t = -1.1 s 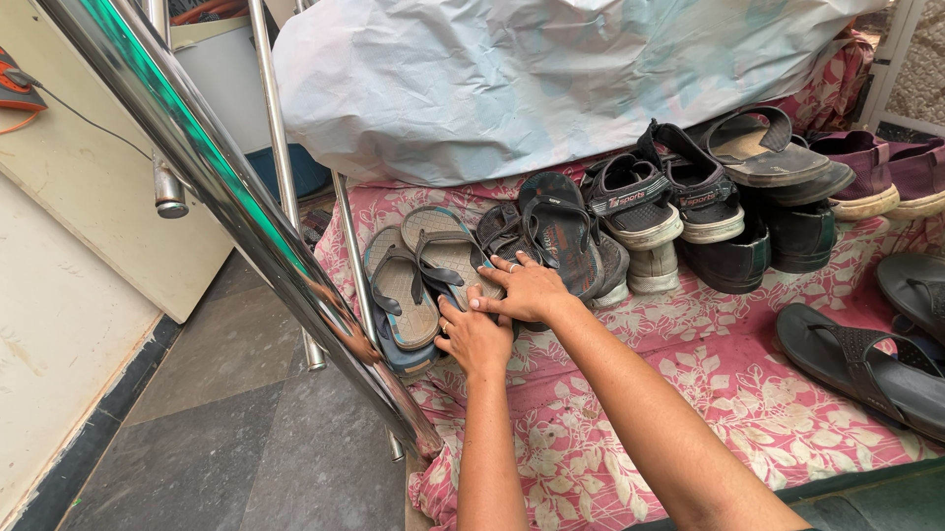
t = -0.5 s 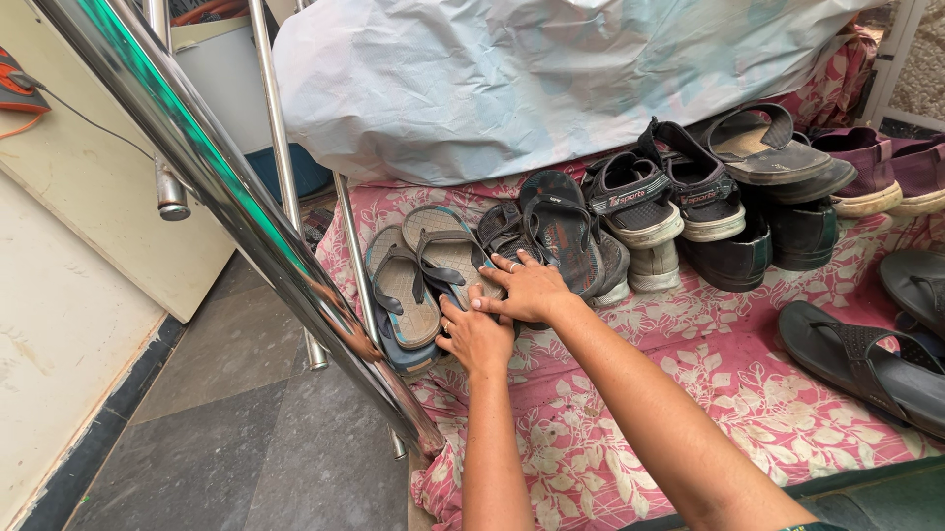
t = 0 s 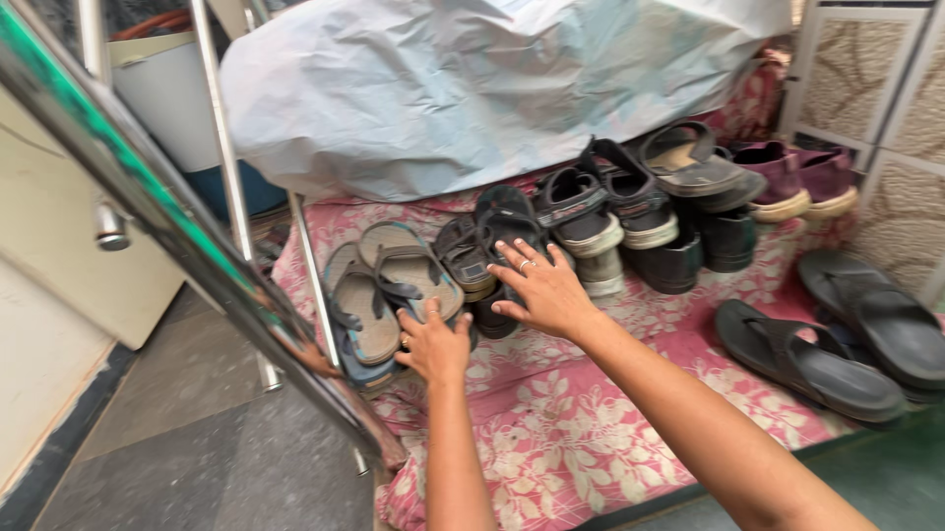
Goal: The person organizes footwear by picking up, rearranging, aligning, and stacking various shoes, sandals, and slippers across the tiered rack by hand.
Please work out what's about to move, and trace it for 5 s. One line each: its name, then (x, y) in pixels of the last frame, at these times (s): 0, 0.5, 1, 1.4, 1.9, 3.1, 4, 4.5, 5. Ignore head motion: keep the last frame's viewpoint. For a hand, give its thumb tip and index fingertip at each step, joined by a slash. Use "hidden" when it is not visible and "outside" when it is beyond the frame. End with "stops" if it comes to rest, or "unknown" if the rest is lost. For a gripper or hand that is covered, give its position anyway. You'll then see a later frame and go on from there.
black thong sandal with wide textured strap: (808, 361) (808, 361) (805, 358) (807, 357) (804, 359) (558, 306) (456, 246) (448, 248) (457, 251)
right hand: (496, 309)/(493, 267) (690, 299)/(701, 269) (820, 369)/(855, 341) (822, 408)/(863, 352) (834, 413)/(864, 359) (608, 368)/(619, 286) (464, 282)/(492, 245) (457, 297)/(482, 252) (485, 314)/(478, 255)

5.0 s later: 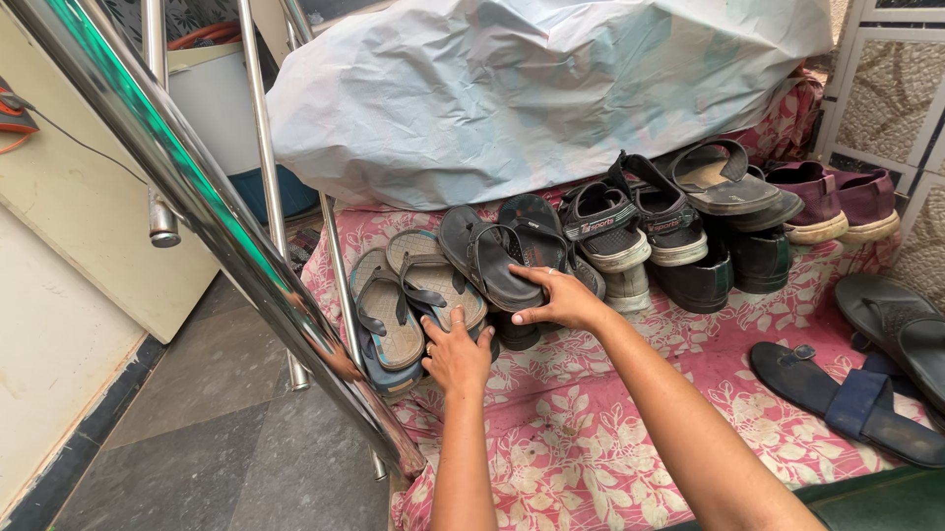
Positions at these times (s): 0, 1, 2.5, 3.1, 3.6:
left hand: (489, 328)/(455, 307) (529, 299)/(494, 267) (518, 298)/(484, 269) (524, 305)/(481, 266) (524, 310)/(480, 265)
right hand: (516, 324)/(511, 265) (524, 291)/(529, 258) (557, 338)/(538, 288) (557, 329)/(537, 282) (552, 328)/(535, 283)

